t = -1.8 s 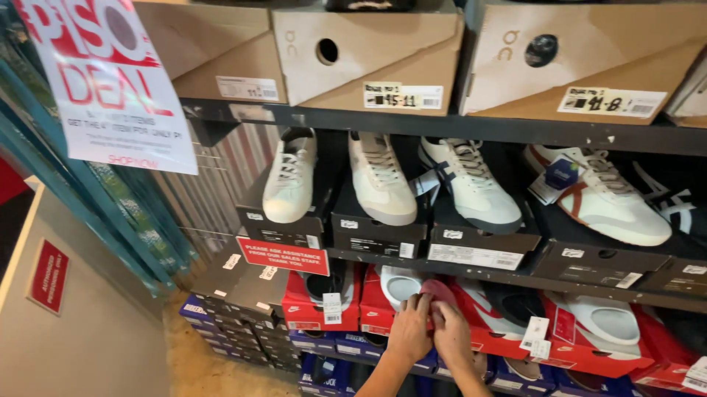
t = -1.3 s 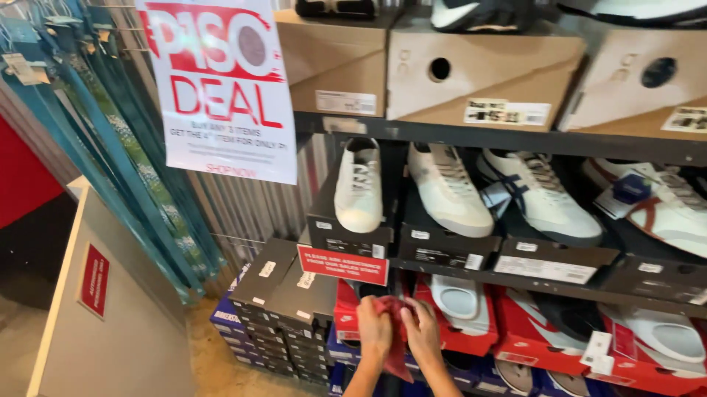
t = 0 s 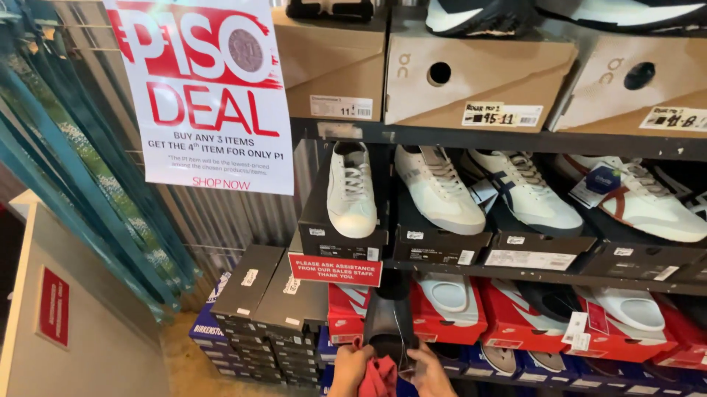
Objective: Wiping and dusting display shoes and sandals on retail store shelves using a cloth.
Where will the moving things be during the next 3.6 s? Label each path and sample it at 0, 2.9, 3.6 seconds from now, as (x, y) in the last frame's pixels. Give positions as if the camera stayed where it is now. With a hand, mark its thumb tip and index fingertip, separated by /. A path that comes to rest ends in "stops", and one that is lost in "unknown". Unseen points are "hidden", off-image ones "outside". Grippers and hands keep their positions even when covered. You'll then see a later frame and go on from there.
red cloth: (379, 377) (435, 377) outside
black slide sandal: (390, 320) outside outside
left hand: (369, 351)/(369, 358) (417, 385)/(436, 374) outside/(445, 396)
right hand: (412, 353)/(405, 337) outside outside

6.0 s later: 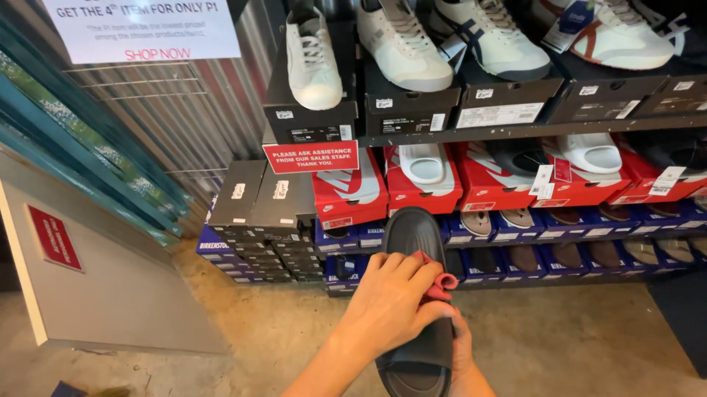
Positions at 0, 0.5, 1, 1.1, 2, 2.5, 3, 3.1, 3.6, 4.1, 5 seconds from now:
red cloth: (437, 282) (441, 279) (427, 313) (417, 308) (417, 270) (444, 315) (439, 313) (437, 312) (432, 296) (411, 286) (421, 299)
black slide sandal: hidden (421, 309) (414, 319) (413, 328) (415, 326) (421, 307) (420, 306) (419, 303) (413, 232) (410, 229) (424, 233)
left hand: (454, 311)/(441, 275) (446, 310)/(439, 266) (426, 336)/(430, 306) (414, 317)/(421, 303) (405, 289)/(411, 260) (424, 329)/(442, 295) (421, 327)/(437, 296) (418, 323)/(434, 293) (421, 307)/(428, 281) (398, 296)/(402, 276) (407, 316)/(414, 293)

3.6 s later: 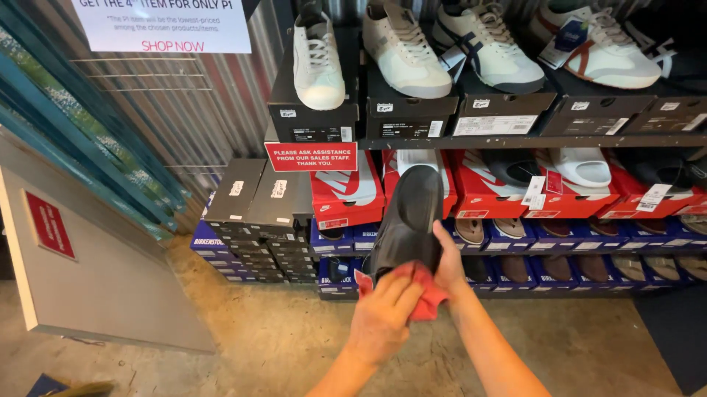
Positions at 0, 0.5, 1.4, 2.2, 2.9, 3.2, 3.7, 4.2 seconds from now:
red cloth: (422, 293) (402, 284) (410, 298) (414, 267) (418, 283) (415, 272) (385, 232) (394, 249)
black slide sandal: (407, 232) (404, 229) (417, 234) (415, 236) (414, 246) (415, 247) (419, 255) (424, 260)
left hand: (410, 304)/(419, 279) (388, 294)/(393, 273) (396, 314)/(404, 292) (408, 292)/(408, 261) (404, 309)/(418, 278) (404, 304)/(418, 270) (377, 267)/(386, 227) (380, 281)/(392, 248)
right hand: (436, 225)/(412, 224) (428, 225)/(414, 221) (439, 233)/(429, 224) (437, 241)/(427, 239) (437, 249)/(422, 243) (436, 254)/(425, 255) (448, 248)/(426, 245) (453, 253)/(429, 251)

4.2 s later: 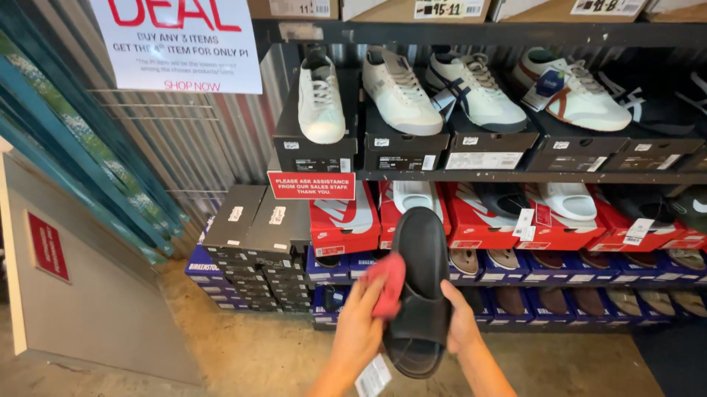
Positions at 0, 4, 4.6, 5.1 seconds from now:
red cloth: (388, 282) (413, 329) (416, 305) (392, 295)
black slide sandal: (419, 292) (413, 301) (415, 290) (434, 295)
left hand: (374, 314)/(385, 280) (396, 328)/(406, 324) (404, 311)/(423, 291) (389, 322)/(395, 284)
right hand: (447, 286)/(423, 283) (612, 354)/(595, 261) (422, 356)/(430, 308) (437, 355)/(439, 323)

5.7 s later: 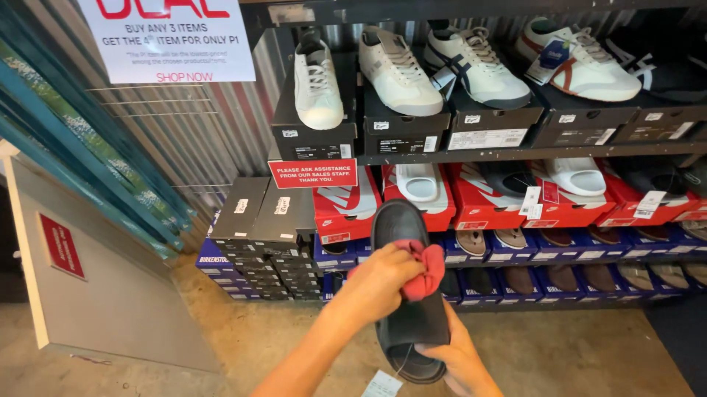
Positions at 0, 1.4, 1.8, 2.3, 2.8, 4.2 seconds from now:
red cloth: (423, 270) (425, 245) (419, 229) (408, 234) (424, 263) (401, 281)
black slide sandal: (410, 298) (416, 274) (415, 283) (421, 276) (408, 259) (417, 304)
left hand: (401, 278)/(419, 264) (405, 252)/(417, 244) (398, 250)/(415, 239) (393, 247)/(416, 219) (401, 282)/(422, 249) (388, 300)/(400, 287)
right hand: (421, 352)/(424, 294) (447, 305)/(425, 271) (428, 310)/(428, 272) (441, 294)/(436, 266) (440, 296)/(434, 263) (427, 344)/(428, 302)

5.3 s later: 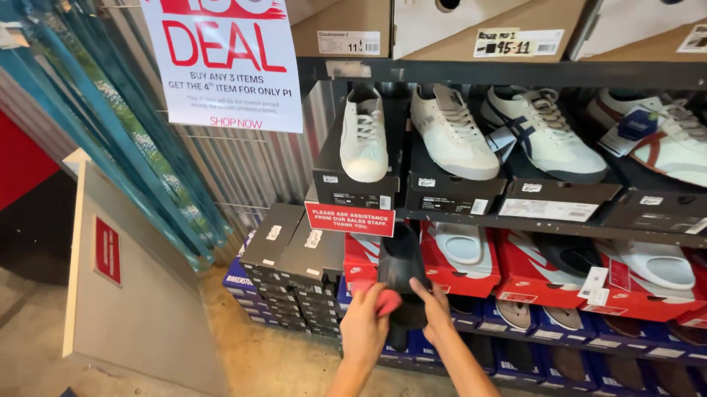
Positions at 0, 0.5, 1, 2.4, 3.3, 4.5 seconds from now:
red cloth: (383, 300) (394, 276) (379, 265) (445, 310) (484, 293) outside
black slide sandal: (401, 273) (379, 253) (386, 244) (387, 250) stops
white slide sandal: (458, 244) (458, 244) (458, 244) (466, 243) (495, 330) (523, 362)
left hand: (387, 313)/(385, 286) (391, 277)/(395, 267) (391, 281)/(396, 267) (454, 283)/(432, 283) (488, 326)/(488, 305) outside
right hand: (416, 284)/(414, 280) (405, 275)/(414, 268) (405, 288)/(407, 272) (468, 300)/(468, 289) (483, 381)/(476, 344) (535, 387)/(490, 370)

